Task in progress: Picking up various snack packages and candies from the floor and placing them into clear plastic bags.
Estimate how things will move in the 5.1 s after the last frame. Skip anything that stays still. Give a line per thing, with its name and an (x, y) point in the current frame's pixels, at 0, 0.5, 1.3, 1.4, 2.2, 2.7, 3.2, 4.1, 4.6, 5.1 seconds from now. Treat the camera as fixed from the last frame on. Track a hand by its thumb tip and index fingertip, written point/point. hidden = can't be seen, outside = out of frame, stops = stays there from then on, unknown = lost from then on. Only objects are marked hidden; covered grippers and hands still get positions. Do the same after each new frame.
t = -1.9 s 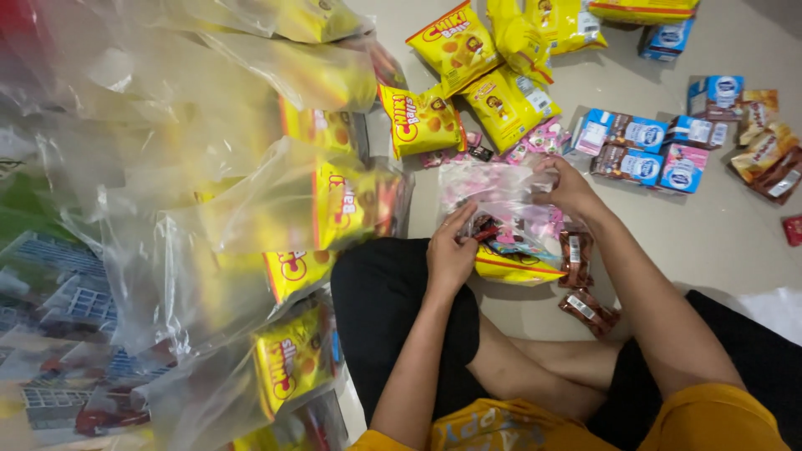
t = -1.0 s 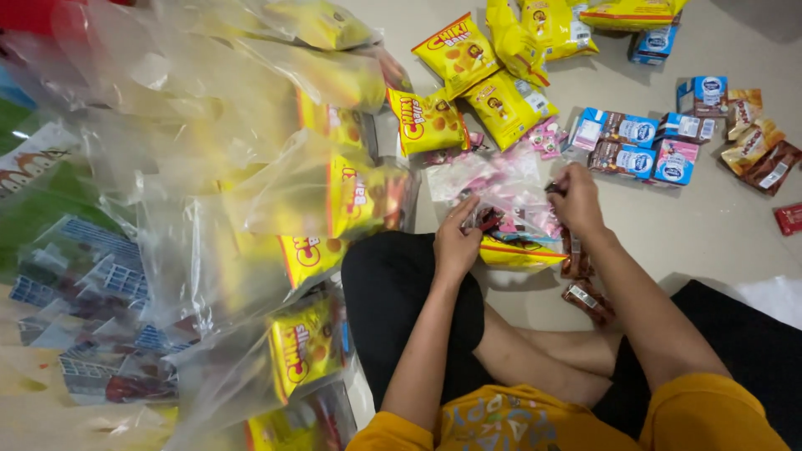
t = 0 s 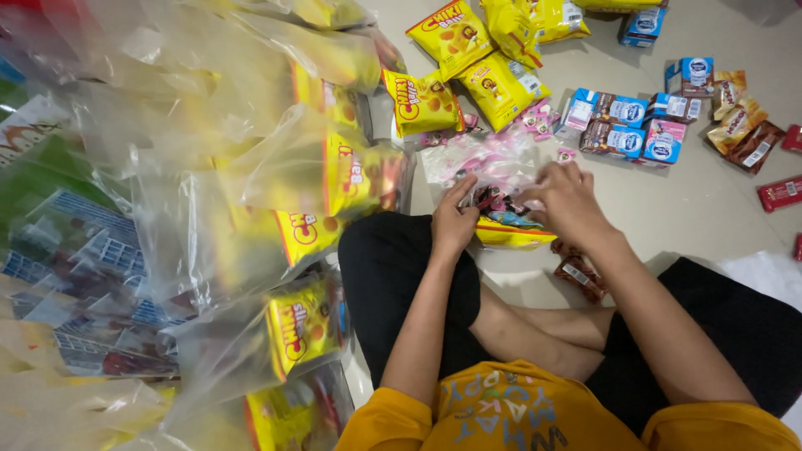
clear plastic bag filled with snacks: (504, 207) (512, 207) (548, 196) (541, 201) (511, 246) (522, 207) outside outside stops
left hand: (470, 210)/(475, 177) (475, 215)/(478, 183) (504, 205)/(520, 132) (499, 202)/(509, 153) (522, 289)/(485, 205) (530, 208)/(508, 203) outside (328, 48)/(337, 39) (447, 216)/(448, 191) (456, 223)/(455, 199)
right hand: (531, 219)/(520, 204) (568, 213)/(564, 193) (696, 218)/(714, 216) (666, 219)/(674, 220) (556, 252)/(556, 251) (718, 248)/(741, 235) (689, 265)/(698, 255) unknown

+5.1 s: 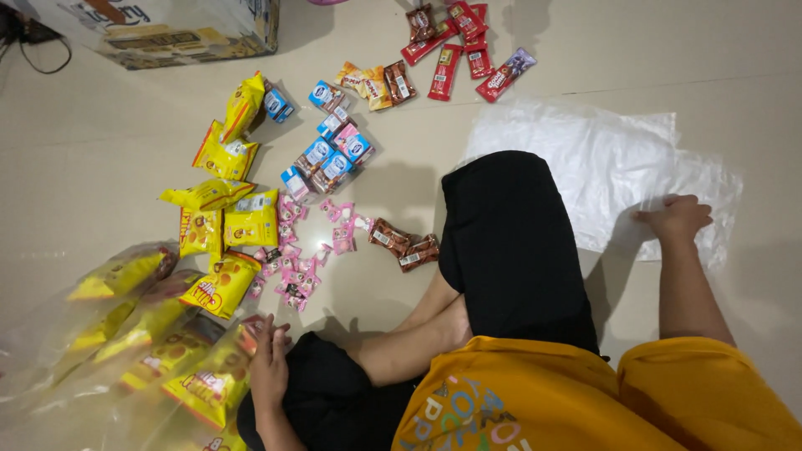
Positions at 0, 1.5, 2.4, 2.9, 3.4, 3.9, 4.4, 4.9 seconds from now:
clear plastic bag: (633, 182) (398, 296) (372, 323) (365, 300) (347, 274) (345, 270) (323, 255) (316, 258)
blue and pink milk carton: (296, 184) (296, 184) (296, 184) (296, 184) (296, 184) (296, 184) (302, 179) (332, 272)
left hand: (278, 332)/(272, 315) (348, 338)/(342, 333) (298, 328)/(291, 338) (326, 347)/(329, 345) (345, 330)/(350, 319) (338, 308)/(329, 285) (328, 299)/(318, 268) (346, 292)/(328, 264)
right hand: (631, 210)/(666, 204) (440, 235)/(432, 216) (359, 350)/(331, 308) (388, 271)/(377, 273) (396, 275)/(380, 278) (347, 259)/(349, 245) (302, 181)/(315, 163) (342, 275)/(322, 263)

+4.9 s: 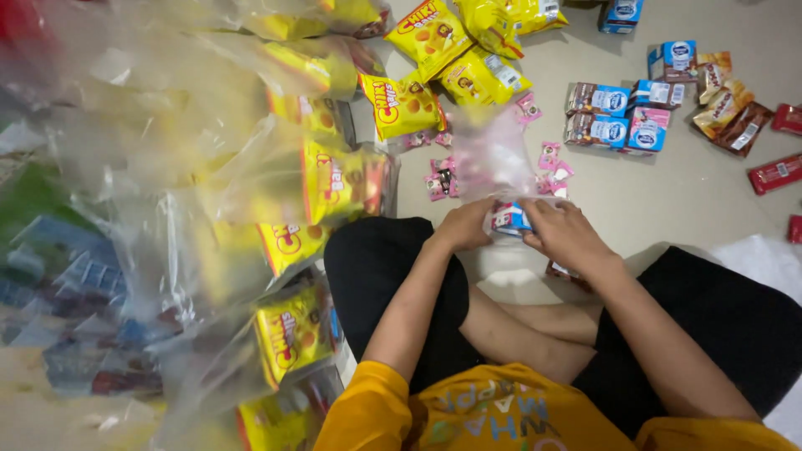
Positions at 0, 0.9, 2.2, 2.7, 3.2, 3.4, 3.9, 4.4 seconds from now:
clear plastic bag: (499, 188) (503, 189) (507, 189) (502, 190) (498, 178) (496, 174) (514, 179) (518, 181)
gold wafer packet: (723, 109) (723, 109) (630, 178) (515, 204) (504, 201) stops
red Good Time cookie packet: (796, 229) (796, 229) (796, 229) (796, 229) (796, 229) (796, 229) outside outside
left hand: (492, 241)/(500, 202) (489, 224)/(501, 187) (484, 224)/(498, 195) (487, 222)/(496, 184) (486, 222)/(498, 182) (486, 222)/(499, 180) (488, 219)/(505, 180) (495, 219)/(507, 181)
right hand: (523, 235)/(518, 206) (533, 223)/(522, 202) (626, 205)/(638, 196) (539, 210)/(532, 212) (518, 204)/(515, 200) (524, 203)/(515, 196) (779, 223)/(800, 208) outside

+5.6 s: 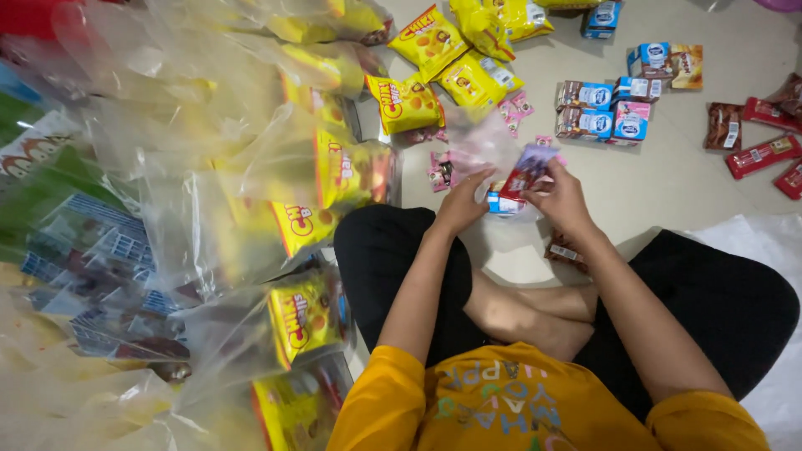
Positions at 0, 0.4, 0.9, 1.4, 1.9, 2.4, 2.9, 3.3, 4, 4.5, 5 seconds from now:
clear plastic bag: (495, 169) (493, 170) (496, 165) (499, 165) (499, 168) (507, 176) (509, 186) (512, 190) (515, 190) stops
blue and pink milk carton: (504, 202) (504, 202) (503, 202) (506, 197) (507, 203) (512, 205) (512, 221) (513, 225) stops
gold wafer packet: (506, 188) (506, 188) (506, 188) (508, 182) (509, 188) (517, 191) (522, 207) stops
red Good Time cookie packet: (528, 173) (512, 205) (512, 207) (512, 209) (516, 210) (518, 206) (512, 228) (513, 232) (521, 238) (531, 243) (537, 242)
brown snack packet: (566, 217) (566, 217) (566, 217) hidden hidden hidden hidden (573, 222) (575, 216) (617, 180) (617, 180)
brown snack packet: (565, 252) (565, 252) (565, 252) (565, 252) (565, 252) (565, 252) (565, 252) (565, 252) (566, 253) (592, 224) (597, 224)
left hand: (488, 204)/(496, 169) (480, 204)/(498, 169) (480, 202)/(496, 168) (485, 210)/(496, 171) (488, 213)/(494, 175) (490, 219)/(507, 182) (485, 230)/(511, 199) (489, 232)/(515, 202) (492, 234)/(513, 203) stops
right hand: (521, 196)/(535, 166) (531, 210)/(525, 202) (505, 219)/(504, 218) (539, 218)/(535, 206) (557, 218)/(545, 183) (560, 212)/(553, 190) (560, 204)/(559, 194) (587, 196)/(585, 185) (561, 259)/(569, 226) (582, 228)/(590, 207) (582, 228)/(590, 207)

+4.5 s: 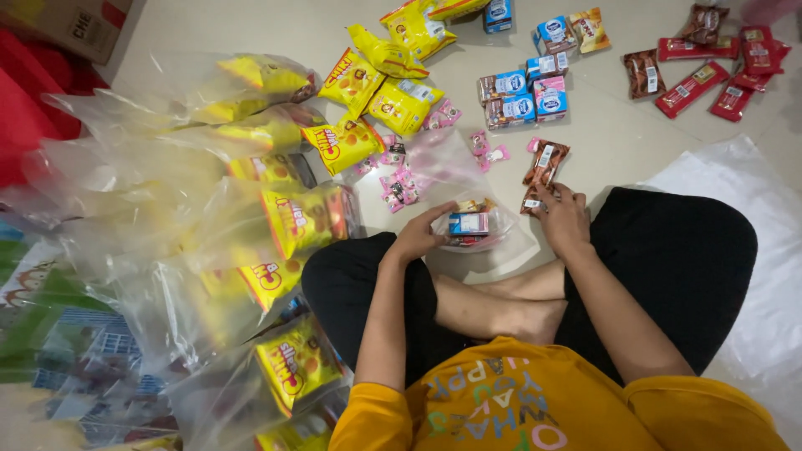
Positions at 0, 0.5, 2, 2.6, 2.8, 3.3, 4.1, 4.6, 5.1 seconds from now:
clear plastic bag: (457, 194) (460, 194) (457, 194) (451, 189) (453, 189) (452, 192) (429, 184) (381, 182) (376, 178)
blue and pink milk carton: (469, 224) (470, 224) (469, 223) (465, 221) (467, 219) (467, 220) (447, 213) (399, 207) (396, 203)
gold wafer packet: (474, 207) (475, 206) (473, 204) (464, 202) (465, 201) (462, 203) (440, 194) (389, 189) (389, 185)
red Good Time cookie packet: (466, 241) (467, 240) (469, 240) (474, 236) (476, 235) (472, 235) (462, 221) (416, 211) (413, 208)
small pink candy: (497, 154) (497, 154) (497, 154) (503, 165) (515, 160) (485, 201) (470, 207) hidden hidden
left hand: (449, 240)/(457, 204) (450, 240)/(456, 204) (451, 250)/(457, 200) (448, 236)/(449, 191) (448, 235)/(449, 189) (452, 238)/(447, 191) (433, 225)/(414, 186) (382, 217)/(366, 182) (381, 213)/(366, 176)
right hand: (534, 208)/(537, 186) (535, 208)/(538, 186) (550, 205)/(542, 171) (499, 171)/(496, 165) (514, 162)/(518, 152) (485, 207)/(481, 196) (451, 167)/(451, 162) (412, 162)/(410, 141) (401, 154)/(399, 146)

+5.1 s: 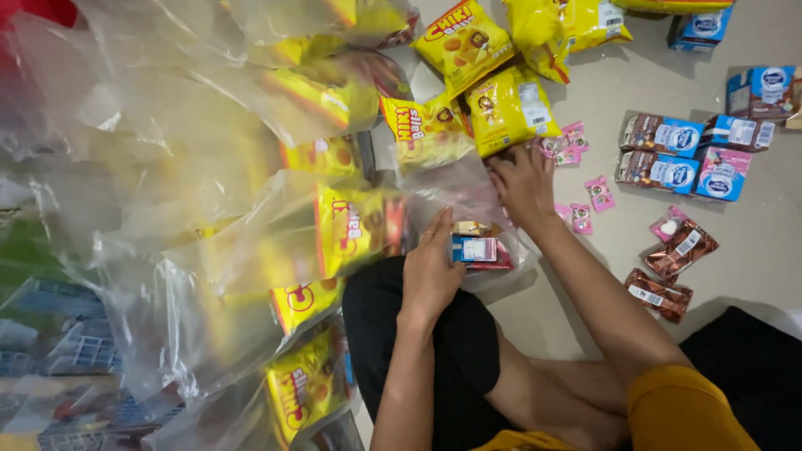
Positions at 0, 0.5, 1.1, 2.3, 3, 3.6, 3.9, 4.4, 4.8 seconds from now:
clear plastic bag: (466, 219) (465, 229) (465, 229) (538, 245) (536, 230) (539, 238) (548, 241) (567, 307) (722, 405)
blue and pink milk carton: (475, 249) (478, 252) (476, 245) (535, 266) (534, 263) hidden hidden hidden hidden
gold wafer packet: (476, 229) (483, 232) (478, 227) (539, 249) (536, 245) hidden hidden hidden hidden
red Good Time cookie packet: (493, 262) (494, 265) (492, 259) (546, 285) (534, 283) hidden hidden hidden hidden
yellow Chiki Balls bag: (427, 129) (427, 129) (427, 129) (427, 129) (430, 146) (544, 281) (549, 259) (573, 288) (606, 388)
small dark candy: hidden (548, 200) (500, 259) hidden hidden hidden hidden hidden hidden
left hand: (459, 267)/(453, 210) (466, 269)/(464, 215) (466, 255)/(454, 204) (497, 274)/(526, 229) (421, 158)/(407, 165) (505, 279)/(532, 258) (529, 283)/(517, 232) (490, 271)/(502, 229) outside
right hand: (491, 175)/(491, 163) (559, 190)/(563, 186) (502, 251)/(507, 244) (588, 289)/(581, 252) (578, 291)/(582, 254) (570, 295)/(582, 252) (557, 286)/(575, 248) (641, 323)/(674, 251) outside

